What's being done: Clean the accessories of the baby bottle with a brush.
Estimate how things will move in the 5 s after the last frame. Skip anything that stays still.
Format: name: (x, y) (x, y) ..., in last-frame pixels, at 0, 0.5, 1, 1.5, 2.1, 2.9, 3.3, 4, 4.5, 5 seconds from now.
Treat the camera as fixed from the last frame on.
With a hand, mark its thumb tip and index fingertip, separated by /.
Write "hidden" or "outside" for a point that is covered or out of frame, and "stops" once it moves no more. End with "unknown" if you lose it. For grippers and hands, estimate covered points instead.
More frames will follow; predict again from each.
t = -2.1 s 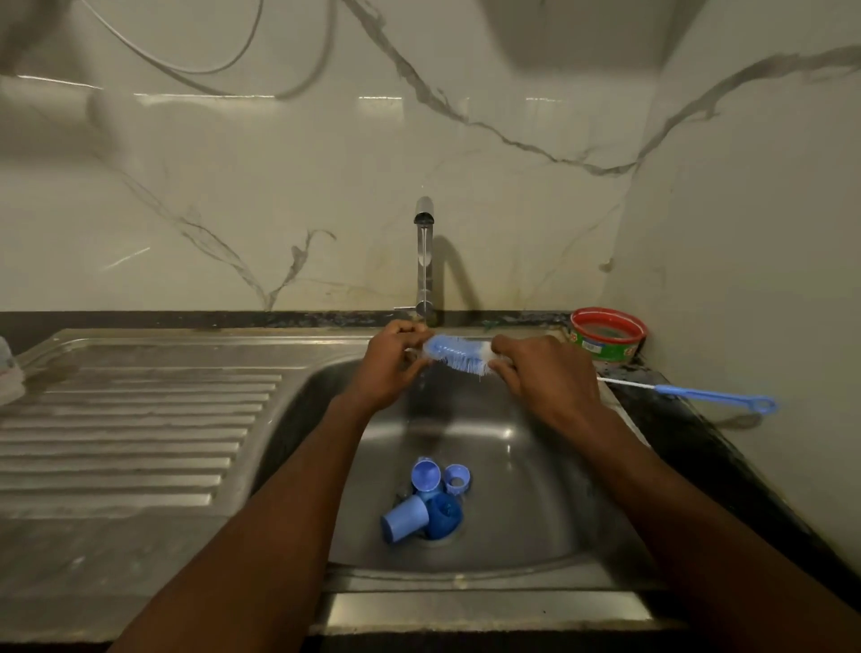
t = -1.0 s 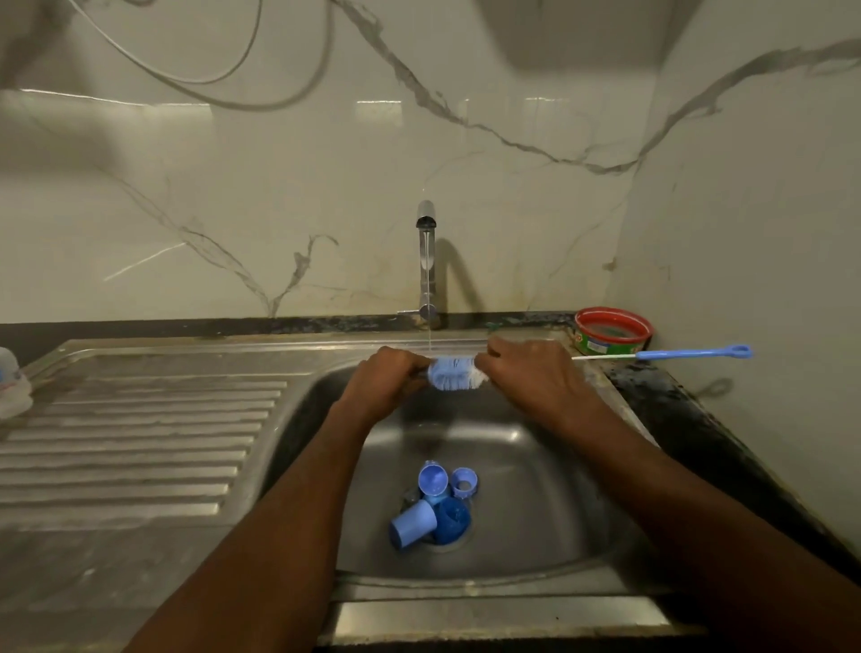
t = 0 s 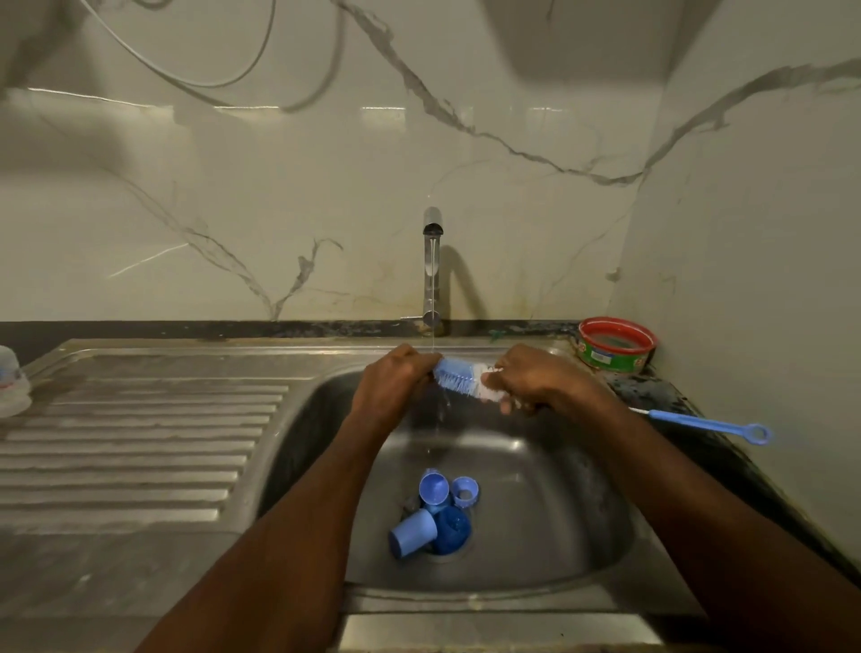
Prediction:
blue and white bottle brush: (471, 378) (466, 380) (462, 376) (458, 374) (464, 377) (460, 365) (475, 378) (506, 386) (498, 375) (467, 344)
left hand: (434, 377)/(437, 354) (433, 374)/(435, 364) (436, 382)/(441, 368) (434, 375)/(438, 363) (439, 380)/(444, 368) (431, 374)/(439, 355) (429, 364)/(430, 350) (441, 369)/(432, 354) (433, 357)/(443, 366) (443, 355)/(449, 362)
right hand: (487, 371)/(494, 386) (483, 371)/(488, 380) (490, 382)/(491, 368) (489, 390)/(469, 354) (486, 392)/(481, 360) (484, 371)/(482, 351) (494, 381)/(499, 397) (531, 395)/(531, 380) (520, 384)/(525, 375) (498, 370)/(497, 352)

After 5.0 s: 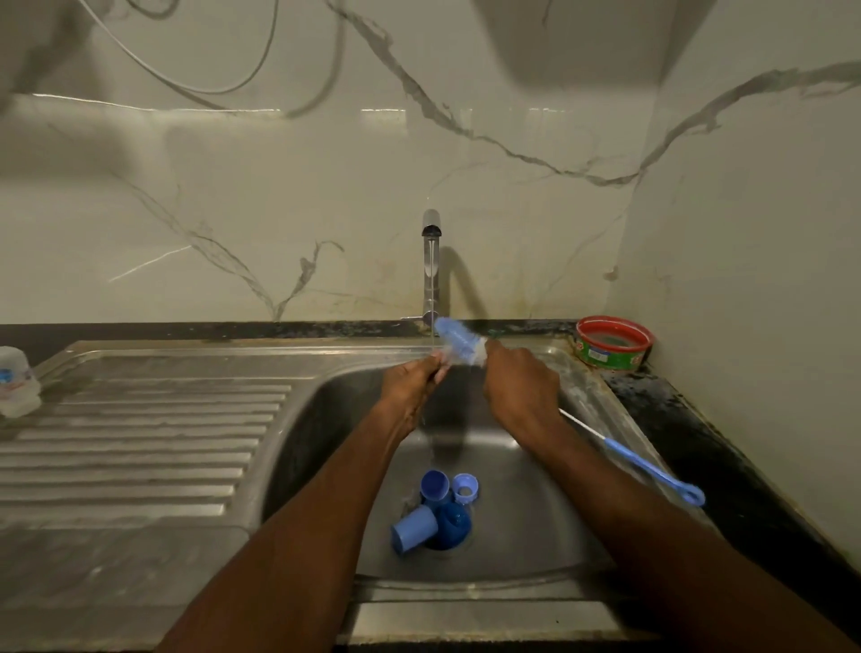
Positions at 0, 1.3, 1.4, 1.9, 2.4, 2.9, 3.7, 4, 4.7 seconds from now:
blue and white bottle brush: (465, 343) (483, 381) (480, 398) (460, 419) (455, 379) (450, 385) (31, 406) (17, 411) (268, 377)
clear silicone bottle nipple: (441, 357) (430, 369) (421, 389) (393, 419) (401, 373) (390, 409) outside outside outside
left hand: (442, 354)/(448, 361) (433, 375)/(428, 359) (423, 385)/(423, 375) (402, 422)/(393, 411) (411, 377)/(392, 385) (399, 412)/(386, 404) outside outside (146, 390)/(145, 391)
right hand: (496, 368)/(495, 351) (508, 392)/(509, 377) (505, 404)/(505, 391) (493, 423)/(492, 411) (487, 391)/(490, 379) (477, 397)/(479, 386) (46, 416)/(91, 409) (61, 421)/(75, 410) (305, 398)/(317, 396)

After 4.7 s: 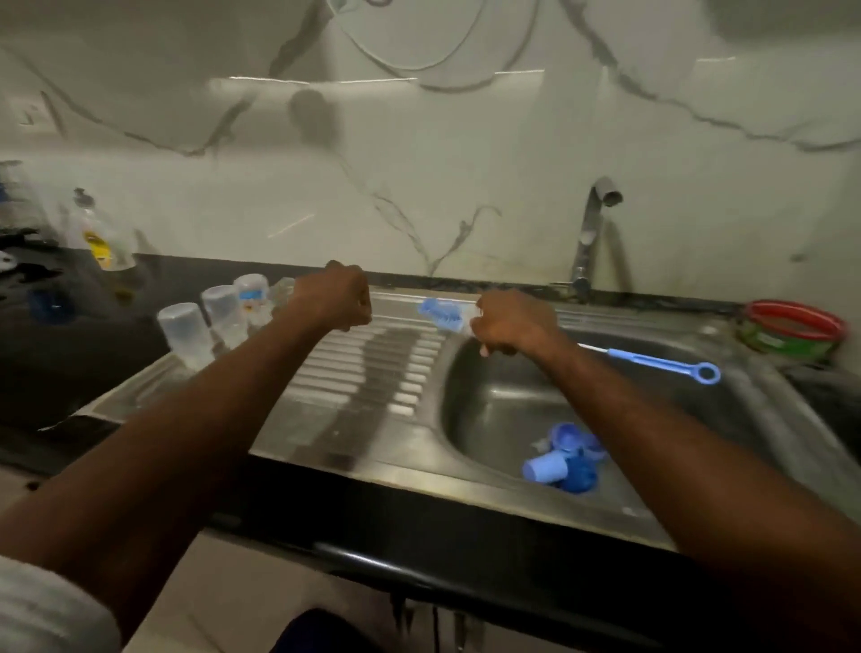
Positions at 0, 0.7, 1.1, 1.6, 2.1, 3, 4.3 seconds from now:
blue and white bottle brush: (453, 315) (606, 362) (631, 351) (637, 349) (637, 347) (615, 314) (608, 296)
clear silicone bottle nipple: (542, 444) (573, 398) (588, 374) (601, 330) (596, 326) (598, 321) (615, 305)
left hand: (360, 315)/(359, 315) (552, 448)/(530, 437) (568, 378)/(559, 378) (586, 342)/(573, 328) (578, 330)/(585, 334) (576, 322)/(579, 327) (594, 308)/(598, 313)
right hand: (482, 335)/(490, 336) (636, 378)/(634, 372) (666, 371)/(658, 363) (667, 369)/(662, 359) (663, 365)/(662, 356) (638, 341)/(649, 324) (623, 329)/(634, 309)

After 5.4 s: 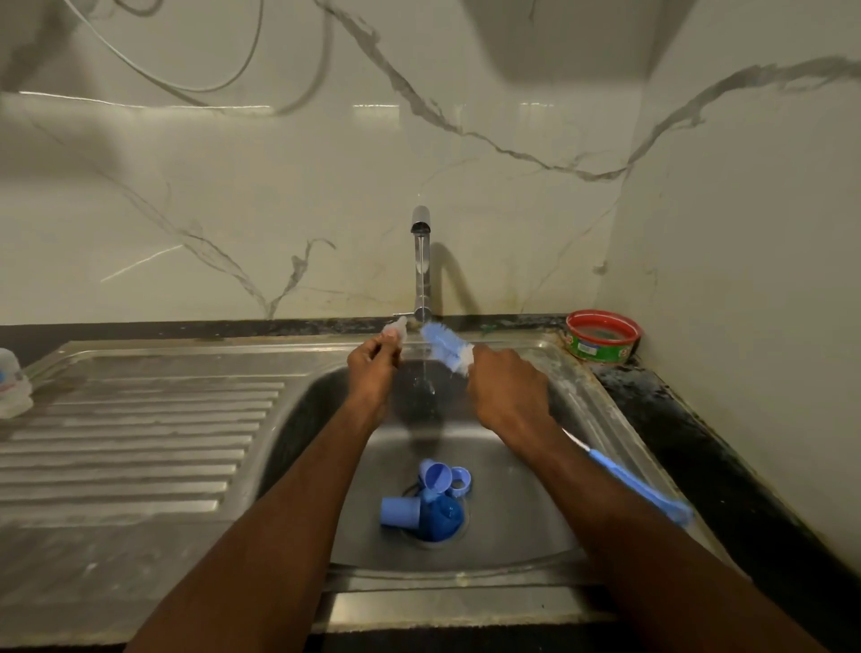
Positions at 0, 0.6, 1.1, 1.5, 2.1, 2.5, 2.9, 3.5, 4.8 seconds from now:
blue and white bottle brush: (451, 349) (443, 325) (438, 330) (427, 342) (445, 332) (442, 335) (435, 335) (456, 325) (489, 352)
clear silicone bottle nipple: (396, 330) (430, 342) (431, 352) (416, 360) (429, 345) (426, 348) (429, 353) (429, 334) (423, 361)
left hand: (393, 333)/(404, 339) (420, 341)/(435, 341) (421, 349)/(438, 351) (411, 352)/(424, 354) (421, 342)/(437, 344) (417, 346)/(434, 345) (423, 342)/(437, 343) (426, 337)/(431, 336) (440, 371)/(415, 348)
right hand: (477, 369)/(480, 353) (463, 357)/(471, 334) (466, 360)/(467, 339) (460, 362)/(459, 344) (474, 356)/(475, 338) (471, 360)/(473, 343) (463, 362)/(466, 340) (467, 359)/(482, 336) (514, 371)/(517, 353)

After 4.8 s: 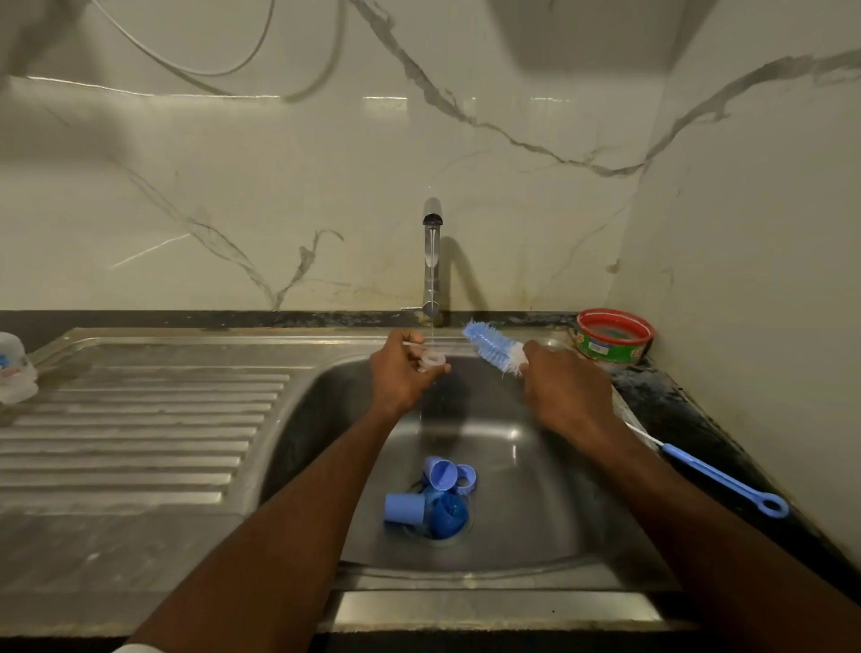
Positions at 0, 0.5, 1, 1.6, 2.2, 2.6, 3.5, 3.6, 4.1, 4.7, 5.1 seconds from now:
blue and white bottle brush: (499, 349) (496, 354) (477, 370) (464, 368) (467, 370) (467, 364) (472, 370) (471, 368) (458, 366) (475, 373) (473, 369)
left hand: (448, 367)/(423, 343) (429, 374)/(428, 351) (440, 366)/(445, 352) (427, 370)/(428, 350) (424, 368)/(428, 352) (435, 369)/(437, 353) (426, 369)/(432, 351) (431, 371)/(434, 351) (430, 382)/(436, 361) (434, 374)/(438, 359) (432, 369)/(438, 352)
right hand: (524, 369)/(527, 351) (523, 369)/(525, 354) (499, 369)/(502, 357) (487, 367)/(495, 372) (491, 364)/(502, 371) (494, 382)/(492, 351) (491, 363)/(494, 378) (492, 367)/(496, 383) (509, 368)/(501, 356) (493, 390)/(490, 352) (496, 366)/(509, 378)

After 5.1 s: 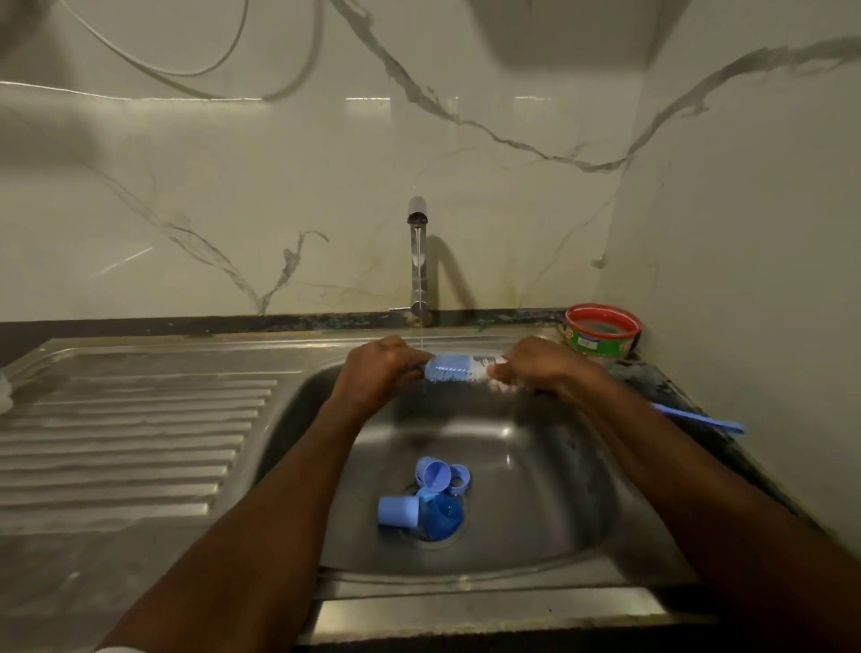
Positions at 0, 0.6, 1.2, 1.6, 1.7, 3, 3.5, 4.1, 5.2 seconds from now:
blue and white bottle brush: (464, 368) (449, 366) (455, 373) (474, 371) (492, 367) (478, 400) (481, 397) (463, 358) (458, 377)
clear silicone bottle nipple: (424, 368) (411, 370) (419, 374) (422, 367) (405, 367) (419, 334) (437, 371) (406, 357) (399, 392)
left hand: (422, 370)/(428, 352) (419, 379)/(424, 364) (424, 378)/(429, 368) (417, 370)/(422, 354) (406, 369)/(410, 352) (426, 349)/(414, 335) (444, 370)/(437, 365) (412, 362)/(389, 361) (405, 393)/(389, 391)
right hand: (487, 364)/(500, 376) (493, 367)/(483, 353) (478, 387)/(478, 358) (504, 368)/(512, 382) (516, 366)/(525, 377) (496, 393)/(503, 387) (496, 391)/(504, 382) (493, 369)/(497, 365) (484, 386)/(493, 381)

